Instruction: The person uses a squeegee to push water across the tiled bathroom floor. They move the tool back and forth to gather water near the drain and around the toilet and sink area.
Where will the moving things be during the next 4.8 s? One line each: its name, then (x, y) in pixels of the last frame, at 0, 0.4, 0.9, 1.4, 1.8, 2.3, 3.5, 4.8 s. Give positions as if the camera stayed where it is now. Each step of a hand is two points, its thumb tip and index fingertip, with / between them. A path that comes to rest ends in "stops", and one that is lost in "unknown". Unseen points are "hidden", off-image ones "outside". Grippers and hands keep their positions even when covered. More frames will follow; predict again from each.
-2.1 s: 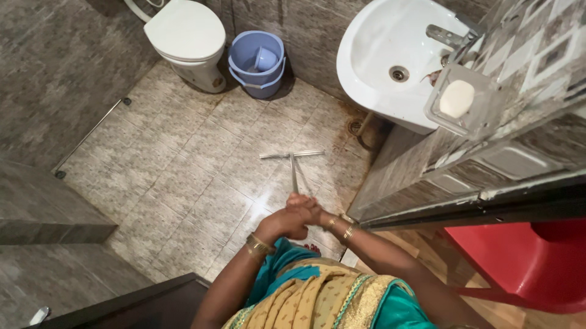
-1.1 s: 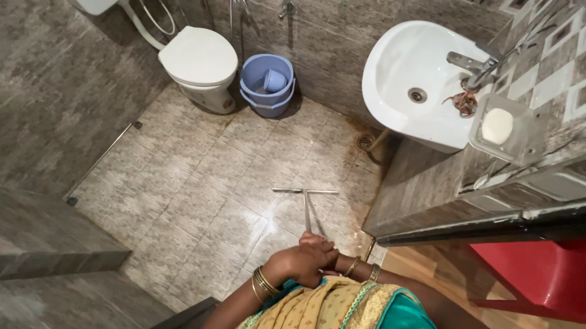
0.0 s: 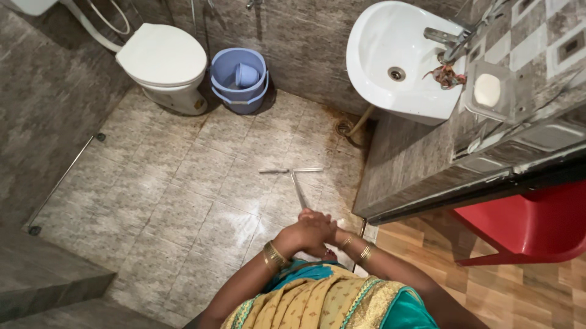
long-handled metal floor squeegee: (296, 184) (294, 174) (294, 192) (292, 200) (282, 174) (272, 174) (269, 182) (266, 170)
left hand: (331, 259)/(332, 224) (320, 235)/(330, 217) (331, 261)/(333, 241) (331, 271)/(334, 247) (322, 250)/(316, 219) (319, 249)/(313, 218) (296, 228)/(300, 224) (292, 217)/(295, 208)
right hand: (302, 231)/(298, 225) (299, 222)/(298, 217) (305, 238)/(302, 232) (310, 245)/(305, 239) (298, 220)/(292, 214) (291, 216)/(284, 209) (279, 210)/(271, 200) (269, 206)/(266, 203)

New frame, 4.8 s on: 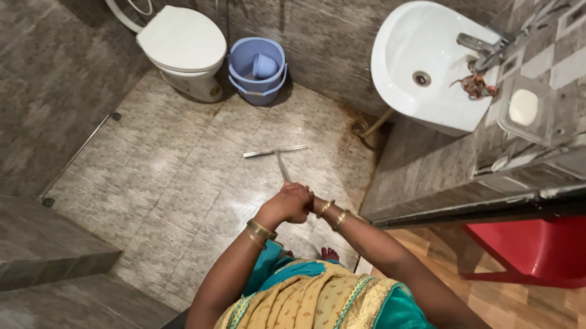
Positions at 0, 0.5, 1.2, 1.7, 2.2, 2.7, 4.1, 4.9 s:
long-handled metal floor squeegee: (281, 163) (283, 186) (274, 187) (272, 202) (260, 192) (238, 174) (245, 199) (263, 232)
left hand: (303, 213)/(308, 205) (322, 247)/(320, 233) (311, 235)/(314, 227) (328, 263)/(316, 253) (318, 256)/(303, 228) (292, 224)/(291, 215) (307, 233)/(303, 219) (334, 262)/(327, 248)
right hand: (280, 200)/(277, 196) (292, 225)/(290, 222) (287, 224)/(284, 219) (300, 247)/(296, 240) (287, 236)/(282, 228) (275, 220)/(269, 211) (280, 236)/(276, 235) (302, 260)/(295, 257)

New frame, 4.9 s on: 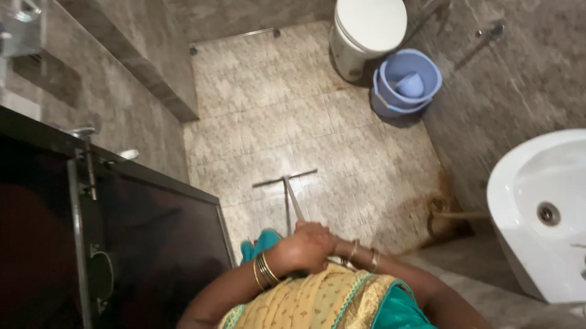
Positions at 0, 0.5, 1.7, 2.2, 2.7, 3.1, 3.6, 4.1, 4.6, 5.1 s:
long-handled metal floor squeegee: (292, 195) (260, 175) (227, 169) (216, 174) (217, 188) (212, 185) (196, 172) (197, 176) (219, 193) (236, 193)
left hand: (321, 264)/(324, 250) (289, 244)/(293, 229) (272, 223)/(269, 203) (266, 234)/(266, 212) (267, 253)/(270, 227) (262, 247)/(267, 222) (255, 214)/(255, 198) (255, 226)/(255, 208) (269, 255)/(275, 237) (279, 262)/(281, 247)
right hand: (298, 242)/(295, 235) (275, 222)/(274, 216) (259, 221)/(254, 209) (243, 221)/(245, 215) (248, 230)/(250, 226) (243, 227)/(247, 225) (230, 208)/(235, 208) (234, 213)/(236, 211) (256, 232)/(254, 225) (261, 236)/(265, 232)

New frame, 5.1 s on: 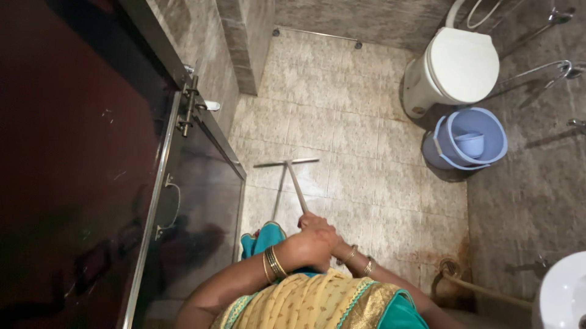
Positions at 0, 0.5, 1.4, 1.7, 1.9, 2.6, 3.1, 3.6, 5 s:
long-handled metal floor squeegee: (296, 181) (296, 151) (322, 187) (325, 153) (327, 186) (341, 201) (344, 184) (346, 170) (363, 198)
left hand: (321, 262)/(326, 249) (313, 214)/(320, 201) (330, 266)/(335, 253) (333, 215)/(340, 207) (336, 256)/(347, 245) (352, 284)/(364, 266) (349, 256)/(360, 247) (345, 234)/(356, 227) (355, 270)/(372, 261)
right hand: (299, 230)/(303, 227) (291, 201)/(298, 199) (310, 237)/(318, 233) (313, 203)/(319, 201) (317, 233)/(321, 230) (328, 235)/(326, 233) (323, 229)/(320, 222) (320, 217)/(321, 209) (329, 242)/(331, 235)

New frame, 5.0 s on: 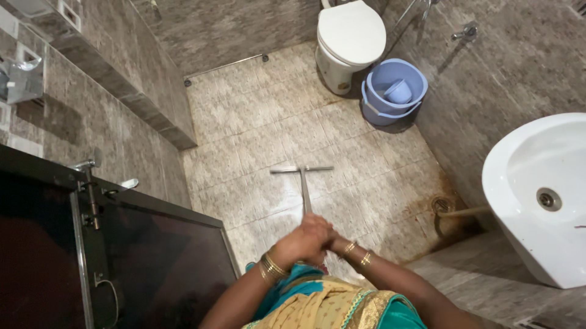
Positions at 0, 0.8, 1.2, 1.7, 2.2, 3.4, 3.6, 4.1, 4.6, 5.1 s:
long-handled metal floor squeegee: (305, 186) (319, 207) (322, 172) (331, 176) (345, 206) (366, 213) (367, 184) (369, 207) (373, 205) (379, 184)
left hand: (321, 255)/(333, 239) (339, 285)/(342, 272) (325, 242)/(338, 233) (323, 244)/(339, 238) (337, 284)/(347, 274) (368, 300)/(379, 281) (361, 264)/(372, 254) (367, 293)/(372, 276) (358, 278)/(384, 259) (362, 242)/(385, 237)
right hand: (299, 240)/(299, 233) (313, 265)/(314, 257) (304, 220)/(306, 215) (312, 223)/(318, 221) (324, 249)/(329, 250) (340, 266)/(344, 259) (348, 233)/(347, 226) (344, 255)/(342, 252) (343, 243)/(342, 240) (348, 220)/(349, 219)

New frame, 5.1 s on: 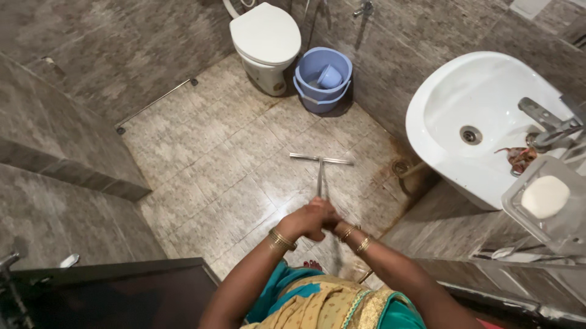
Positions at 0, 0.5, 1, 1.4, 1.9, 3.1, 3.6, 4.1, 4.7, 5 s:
long-handled metal floor squeegee: (320, 174) (324, 163) (324, 174) (323, 184) (312, 155) (309, 142) (322, 153) (324, 170) (316, 175) (327, 173)
left hand: (320, 235)/(339, 223) (322, 226)/(340, 211) (323, 245)/(336, 234) (327, 268)/(342, 246) (310, 225)/(327, 208) (287, 193)/(276, 188) (286, 203)/(276, 195) (273, 236)/(267, 227) (271, 236)/(264, 225) (279, 237)/(275, 228)
right hand: (306, 217)/(307, 215) (308, 207)/(311, 207) (312, 222)/(315, 224) (315, 236)/(316, 236) (301, 207)/(305, 207) (278, 182)/(284, 180) (293, 182)/(295, 184) (277, 208)/(282, 206) (277, 209)/(280, 209) (295, 203)/(293, 203)

